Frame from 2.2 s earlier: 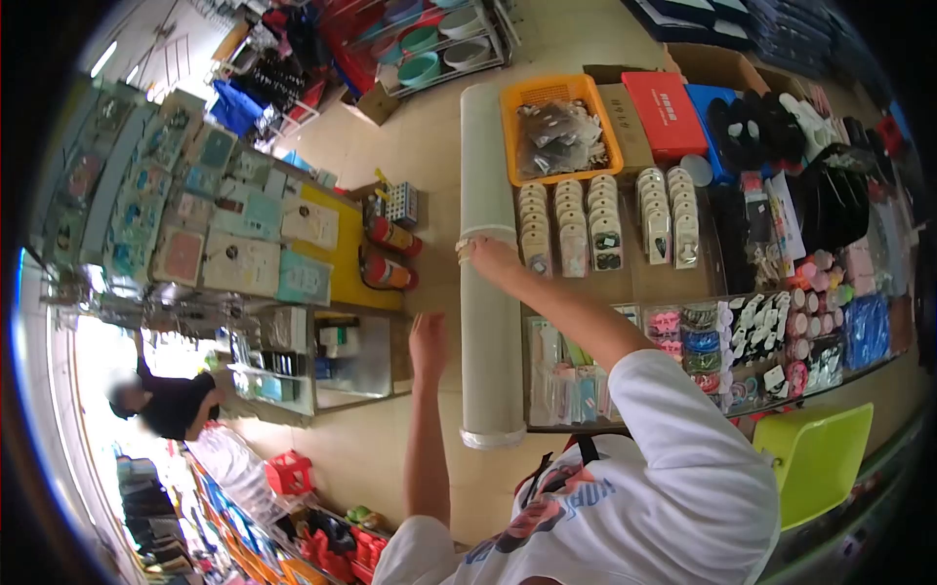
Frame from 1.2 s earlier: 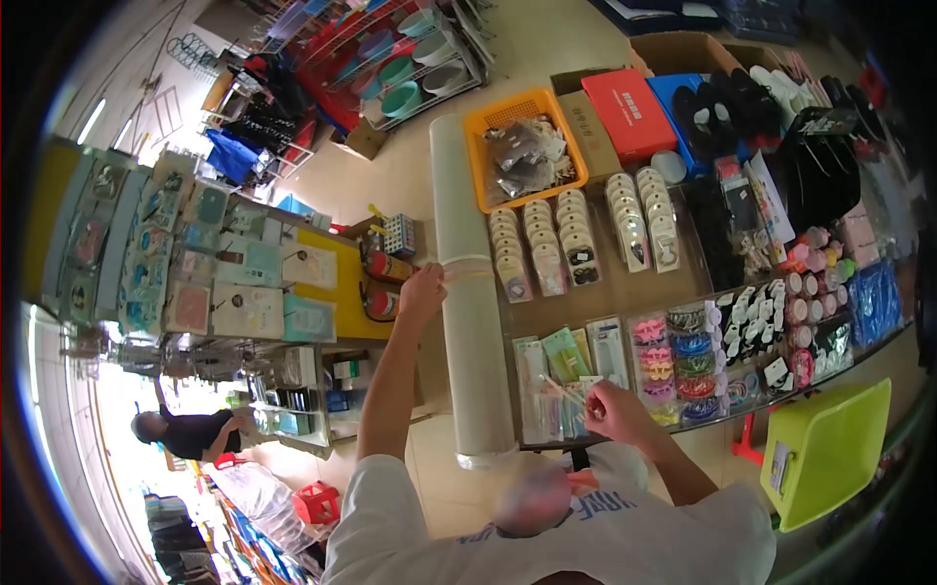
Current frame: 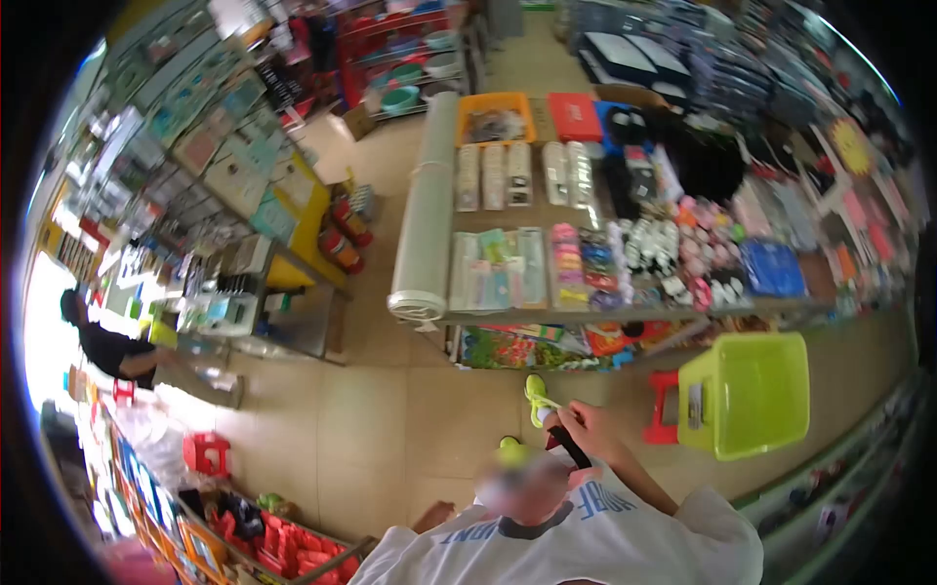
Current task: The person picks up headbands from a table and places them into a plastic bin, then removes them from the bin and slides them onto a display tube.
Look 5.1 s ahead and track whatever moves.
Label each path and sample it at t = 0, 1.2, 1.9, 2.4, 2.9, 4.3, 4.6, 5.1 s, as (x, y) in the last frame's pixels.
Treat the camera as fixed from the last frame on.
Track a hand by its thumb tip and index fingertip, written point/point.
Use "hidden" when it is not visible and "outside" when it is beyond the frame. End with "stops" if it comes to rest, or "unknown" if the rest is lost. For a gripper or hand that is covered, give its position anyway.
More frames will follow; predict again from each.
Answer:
pink headband with white ornament: (555, 408) (763, 474) (703, 416) stops
plain pale pink headband: hidden (752, 393) (706, 387) stops
left hand: (454, 496)/(453, 501) (774, 386)/(772, 385) (730, 380)/(731, 382) (737, 376)/(734, 376) (556, 433)/(555, 437) (430, 413)/(435, 413) (381, 318)/(385, 318) (423, 154)/(424, 150)
right hand: (562, 413)/(570, 420) (793, 483)/(788, 481) (733, 412)/(731, 414) (746, 414)/(743, 416) (728, 429)/(730, 424) (414, 174)/(416, 158) (417, 169)/(417, 157) (420, 166)/(422, 162)

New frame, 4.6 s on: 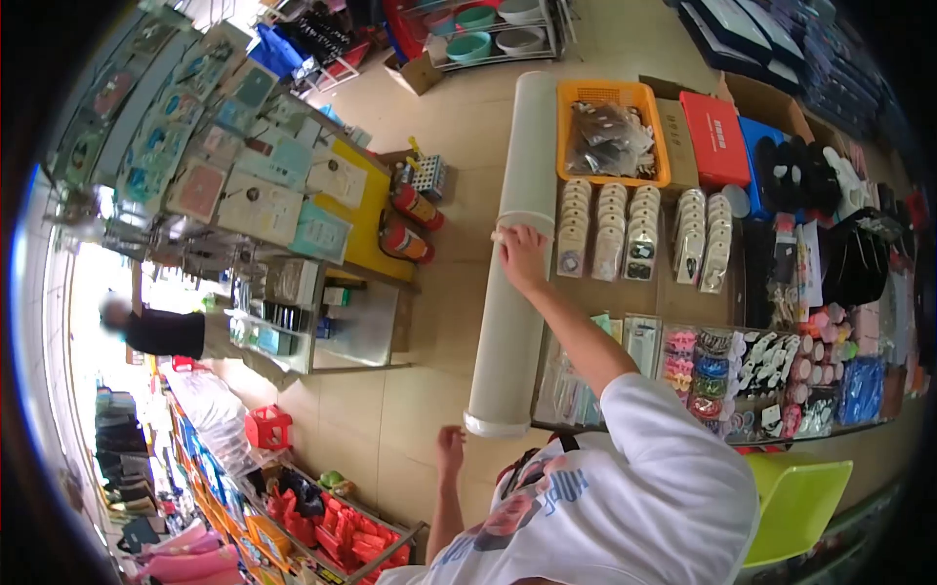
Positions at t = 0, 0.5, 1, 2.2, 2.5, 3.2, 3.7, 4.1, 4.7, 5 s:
pink headband with white ornament: (518, 235) (531, 230) (526, 233) (600, 362) (703, 517) (787, 543) (800, 541) (759, 515) stops
plain pale pink headband: (526, 218) (534, 215) (531, 212) hidden hidden hidden (782, 485) (792, 503) (759, 479) (761, 480)
left hand: (455, 430)/(459, 429) (512, 216)/(514, 207) (509, 200)/(510, 192) (479, 505)/(478, 507) (461, 476)/(467, 476) (601, 501)/(600, 499) (779, 513)/(775, 508) (811, 506)/(808, 502) (775, 483)/(777, 479) (776, 482)/(780, 480)
right hand: (504, 245)/(503, 227) (508, 240)/(512, 233) (510, 239)/(508, 231) (646, 407)/(668, 372) (735, 530)/(749, 511) (785, 553)/(789, 548) (801, 544)/(800, 544) (760, 518)/(759, 517) stops

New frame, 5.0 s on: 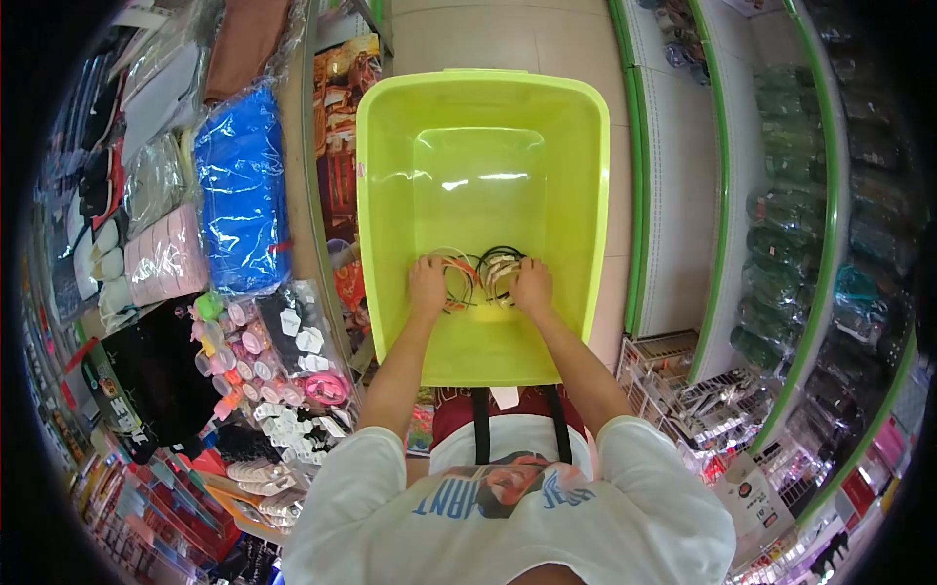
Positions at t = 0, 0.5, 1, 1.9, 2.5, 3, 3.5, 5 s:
pink headband with white ornament: hidden (503, 278) (505, 275) (505, 284) (472, 324) (439, 503) (446, 564) outside
pink headband with white ornament: (502, 276) (510, 286) (517, 295) (536, 306) (542, 346) (443, 488) (429, 570) outside
left hand: (439, 274)/(436, 261) (496, 299)/(499, 283) (490, 281)/(486, 271) (509, 310)/(498, 301) (471, 355)/(453, 344) (427, 533)/(414, 520) (460, 583)/(456, 579) outside
right hand: (517, 278)/(523, 265) (526, 296)/(526, 286) (532, 323)/(534, 313) (528, 336)/(541, 335) (555, 365)/(560, 361) (445, 496)/(441, 490) (457, 572)/(454, 567) outside

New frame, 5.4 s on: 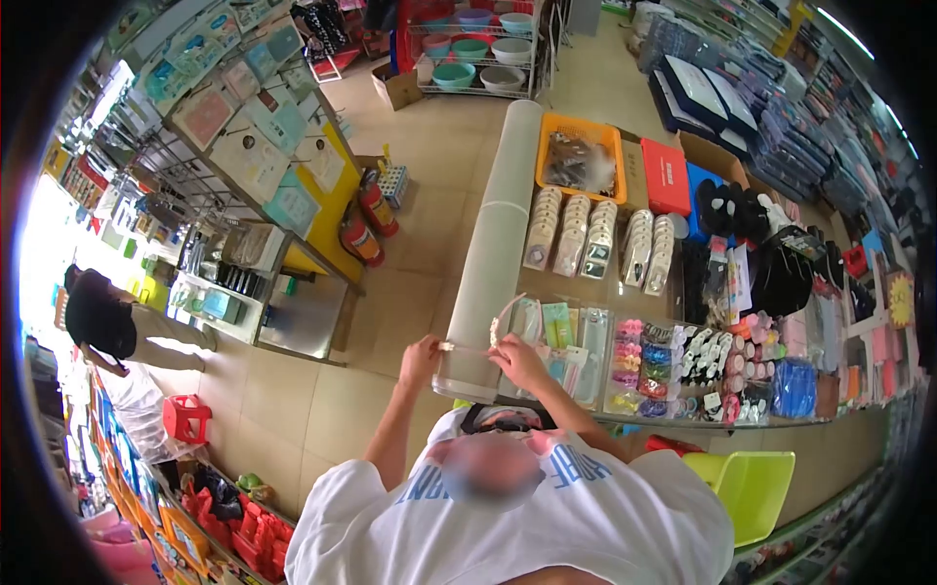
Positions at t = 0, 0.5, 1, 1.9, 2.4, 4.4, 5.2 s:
pink headband with white ornament: (505, 314) (500, 320) (509, 318) (476, 297) (460, 310) (488, 355) hidden
left hand: (439, 347)/(438, 343) (452, 346)/(442, 349) (452, 344)/(444, 343) (457, 315)/(458, 311) (435, 311)/(434, 307) (468, 392)/(469, 396) (635, 480)/(630, 475)
right hand: (493, 359)/(494, 351) (494, 354)/(499, 349) (500, 351)/(505, 347) (491, 308)/(494, 302) (499, 323)/(502, 318) (568, 513)/(573, 507) (553, 567)/(549, 564)

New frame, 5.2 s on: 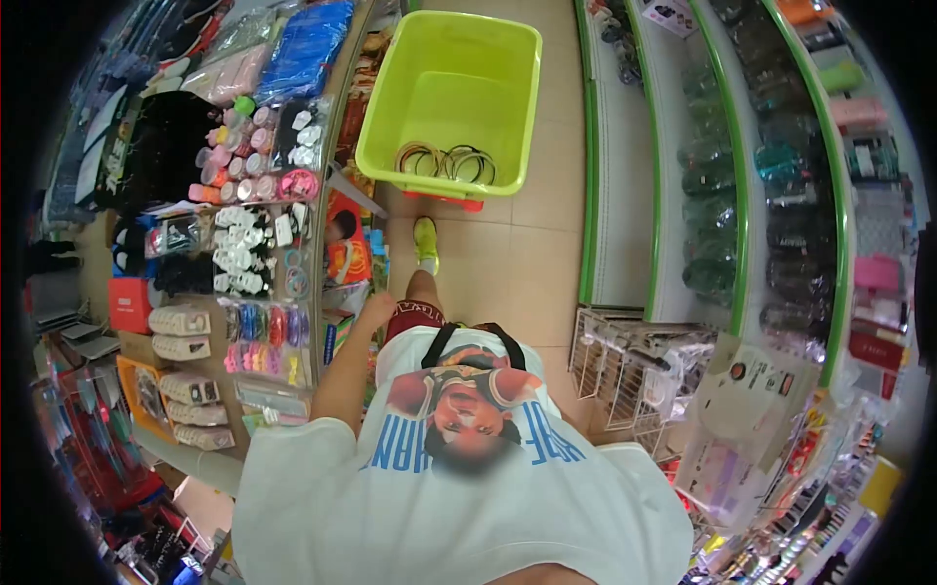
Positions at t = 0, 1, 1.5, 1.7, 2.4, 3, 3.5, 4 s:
pink headband with white ornament: (467, 165) (458, 150) (458, 128) (460, 127) (445, 149) (456, 293) (465, 380) (405, 342)
pink headband with white ornament: hidden hidden hidden hidden (475, 85) (455, 144) (445, 129) (463, 115)
left hand: (395, 306)/(391, 311) (355, 240)/(360, 246) (394, 272)/(399, 281) (397, 238)/(400, 245) (432, 161)/(421, 158) (474, 386)/(478, 392) (456, 362)/(460, 366) (400, 349)/(403, 352)
right hand: (525, 370)/(523, 372) (465, 142)/(468, 138) (461, 126)/(464, 123) (466, 119)/(469, 117) (451, 136)/(442, 138) (432, 134)/(436, 136) (426, 125)/(433, 127) (456, 104)/(452, 109)

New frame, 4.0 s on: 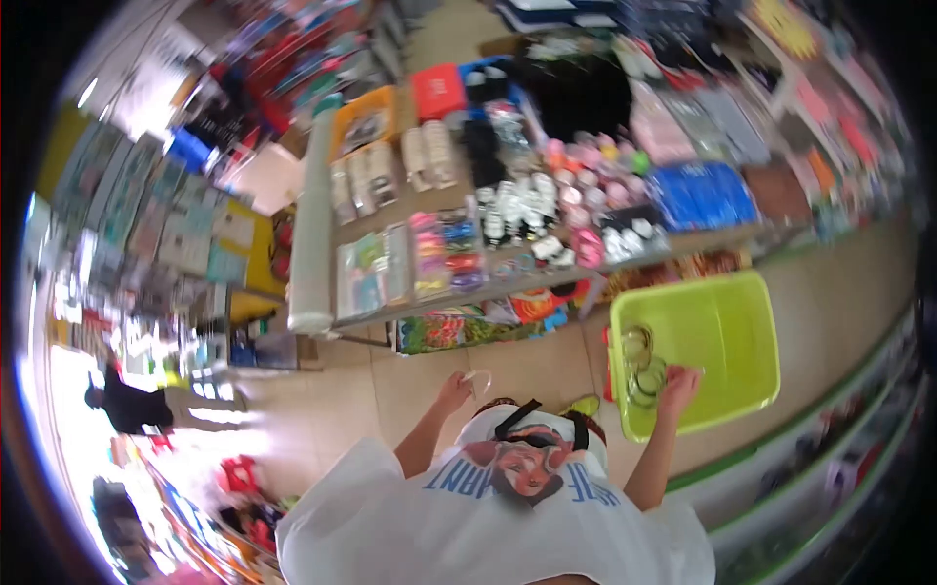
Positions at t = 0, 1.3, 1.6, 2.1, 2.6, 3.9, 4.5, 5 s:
pink headband with white ornament: (477, 382) (290, 308) (271, 299) (285, 299) stops
pink headband with white ornament: (682, 374) (313, 276) (294, 265) (315, 286) (314, 290) (261, 273) (264, 253) (297, 276)
left hand: (471, 379)/(468, 381) (280, 332)/(281, 328) (257, 309)/(257, 307) (276, 306)/(279, 305) (284, 303)/(290, 305) (238, 288)/(244, 280) (242, 270)/(243, 267) (274, 283)/(278, 279)
right hand: (688, 369)/(684, 367) (301, 302)/(308, 302) (284, 290)/(286, 286) (298, 295)/(301, 292) (294, 301)/(298, 294) (246, 271)/(249, 272) (264, 256)/(269, 254) (296, 270)/(301, 265)

